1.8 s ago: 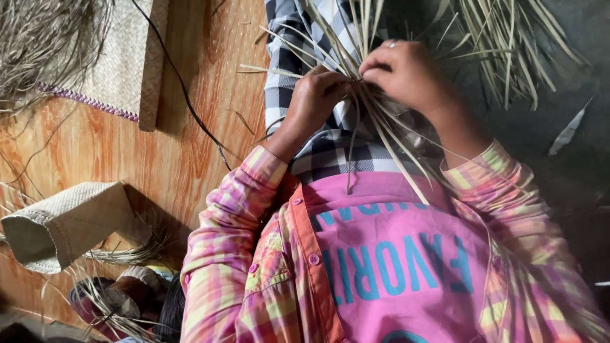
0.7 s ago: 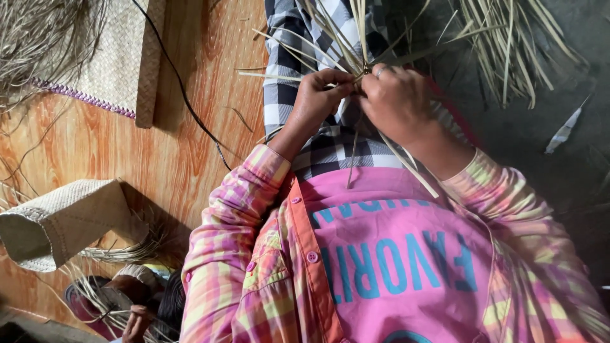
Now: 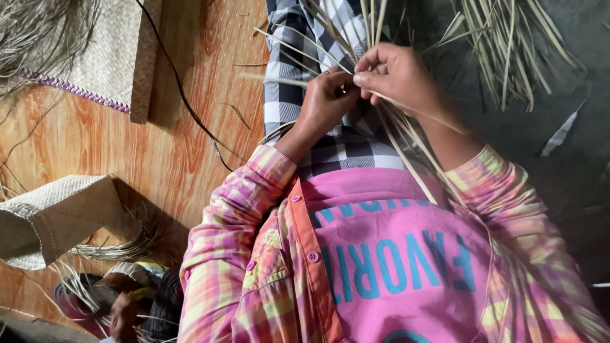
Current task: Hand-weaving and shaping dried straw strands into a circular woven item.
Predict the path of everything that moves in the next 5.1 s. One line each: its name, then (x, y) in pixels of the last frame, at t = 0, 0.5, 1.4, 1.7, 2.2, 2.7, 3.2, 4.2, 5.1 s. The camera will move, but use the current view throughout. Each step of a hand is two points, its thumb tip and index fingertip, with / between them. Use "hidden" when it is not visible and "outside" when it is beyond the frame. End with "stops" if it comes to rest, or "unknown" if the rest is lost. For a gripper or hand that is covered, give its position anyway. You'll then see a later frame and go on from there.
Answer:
left hand: (356, 94)/(357, 91) (359, 88)/(359, 84) (356, 87)/(353, 96) (354, 95)/(354, 90) (343, 85)/(343, 110) (349, 94)/(348, 110) (352, 101)/(350, 101) (348, 96)/(350, 93) (354, 92)/(352, 89)
right hand: (359, 80)/(359, 73) (366, 64)/(372, 60) (358, 73)/(360, 68) (358, 69)/(359, 65) (355, 75)/(357, 72) (348, 86)/(349, 81) (353, 83)/(354, 76) (365, 106)/(355, 103) (365, 121)/(364, 123)

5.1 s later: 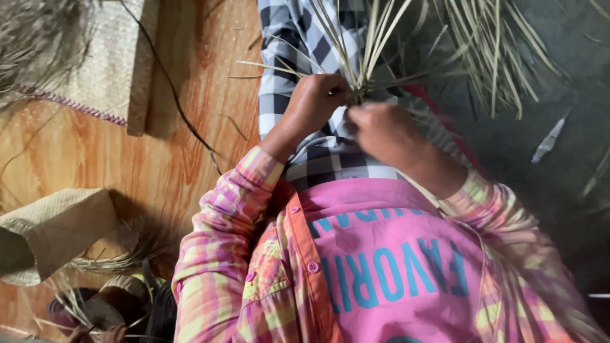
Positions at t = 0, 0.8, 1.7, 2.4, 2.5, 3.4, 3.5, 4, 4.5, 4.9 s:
radial woven straw piece: (358, 95) (352, 83) (348, 87) (348, 89) (350, 91) (350, 90) (350, 89) (357, 95) stops
left hand: (349, 96)/(348, 94) (347, 93)/(345, 65) (327, 75)/(324, 72) (344, 98)/(337, 96) (346, 101)/(336, 101) (343, 99)/(338, 93) (342, 98)/(341, 91) (348, 98)/(348, 96) (353, 104)/(352, 100) (352, 106)/(350, 101)
right hand: (360, 125)/(360, 127) (364, 88)/(358, 86) (358, 87)/(352, 86) (358, 90)/(353, 87) (359, 90)/(355, 88) (356, 88)/(352, 83) (357, 88)/(352, 83) (365, 102)/(365, 91) (353, 97)/(356, 92) (360, 93)/(364, 88)

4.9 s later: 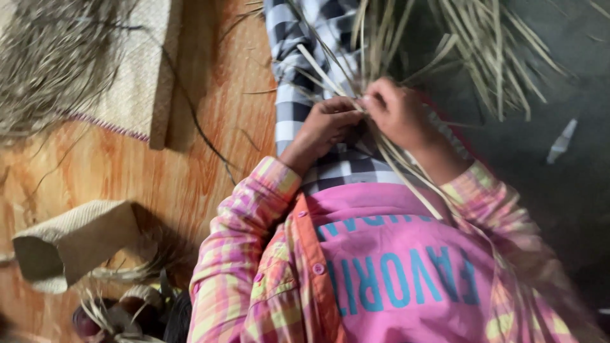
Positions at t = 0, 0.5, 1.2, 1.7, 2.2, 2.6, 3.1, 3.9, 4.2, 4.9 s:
radial woven straw piece: (363, 108) (363, 105) (364, 107) (372, 106) (379, 108) (383, 109) (376, 110) (382, 109) (382, 107) (377, 107)
left hand: (359, 114)/(357, 109) (360, 112)/(366, 107) (359, 116)/(361, 118) (368, 121)/(367, 116) (372, 115)/(371, 114) (376, 120)/(381, 115) (373, 110)/(378, 107) (378, 114)/(378, 104) (373, 117)/(376, 110) (369, 118)/(372, 110)
right hand: (367, 101)/(370, 97) (371, 100)/(373, 94) (375, 111)/(369, 104) (376, 109)/(375, 105) (387, 132)/(385, 127) (377, 123)/(392, 123) (371, 126)/(387, 124) (383, 135)/(393, 134) (389, 103)/(384, 101) (384, 114)/(387, 107)

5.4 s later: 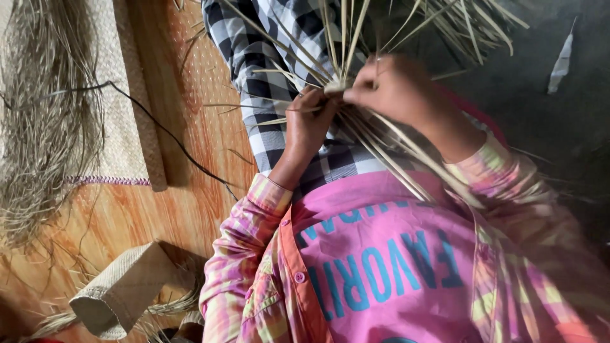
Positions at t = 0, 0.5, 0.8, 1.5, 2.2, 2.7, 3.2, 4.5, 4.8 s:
radial woven straw piece: (338, 93) (333, 95) (332, 90) (327, 89) (337, 90) (333, 88) (336, 91) stops
right hand: (352, 99)/(361, 96) (344, 105)/(329, 92) (347, 83)/(346, 75) (335, 81)/(333, 73) (503, 17)/(434, 69) (338, 78)/(337, 73) (348, 83)/(343, 79) (342, 92)/(339, 87) (352, 73)/(346, 70)

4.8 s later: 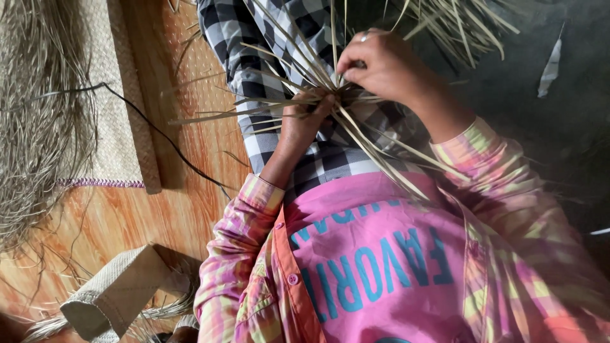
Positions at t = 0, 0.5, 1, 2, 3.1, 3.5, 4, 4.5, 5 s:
radial woven straw piece: (336, 92) (333, 95) (326, 101) (336, 101) (353, 87) (338, 83) (342, 89) (345, 84) (341, 84)
left hand: (330, 99)/(331, 95) (331, 101)/(322, 93) (322, 90)/(325, 90) (311, 71)/(311, 84) (344, 123)/(333, 123) (345, 77)/(317, 40) (238, 57)/(237, 45) (299, 102)/(313, 93) (326, 95)/(326, 91)
right hand: (350, 76)/(344, 73) (345, 82)/(338, 75) (331, 100)/(341, 89) (376, 118)/(392, 112) (359, 103)/(364, 82) (348, 94)/(353, 85) (359, 91)/(364, 89) (354, 88)/(361, 83) (364, 83)/(358, 78)

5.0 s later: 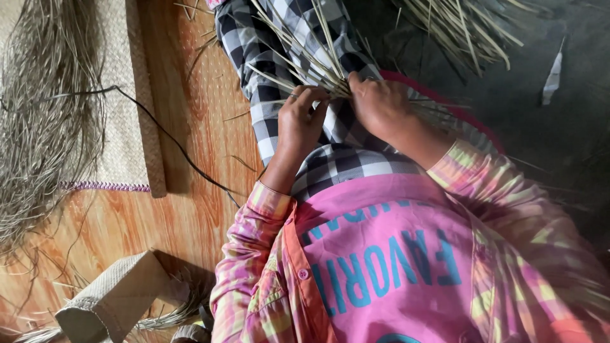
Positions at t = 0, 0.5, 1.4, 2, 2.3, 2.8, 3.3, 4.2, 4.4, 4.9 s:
single dried straw strand: hidden hidden hidden hidden hidden outside outside (358, 81) (356, 81) (331, 121)
left hand: (327, 101)/(328, 97) (326, 103)/(329, 96) (327, 98)/(327, 96) (325, 107)/(324, 107) (328, 108)/(328, 112) (325, 110)/(325, 113) (325, 110)/(322, 113) (344, 99)/(333, 82) (340, 95)/(335, 87) (332, 105)/(340, 115)
right hand: (364, 90)/(358, 85) (363, 89)/(358, 86) (362, 89)/(358, 88) (358, 111)/(358, 80) (452, 13)/(447, 12) outside outside (360, 79)/(362, 76) (369, 65)/(366, 63) (355, 84)/(353, 82)

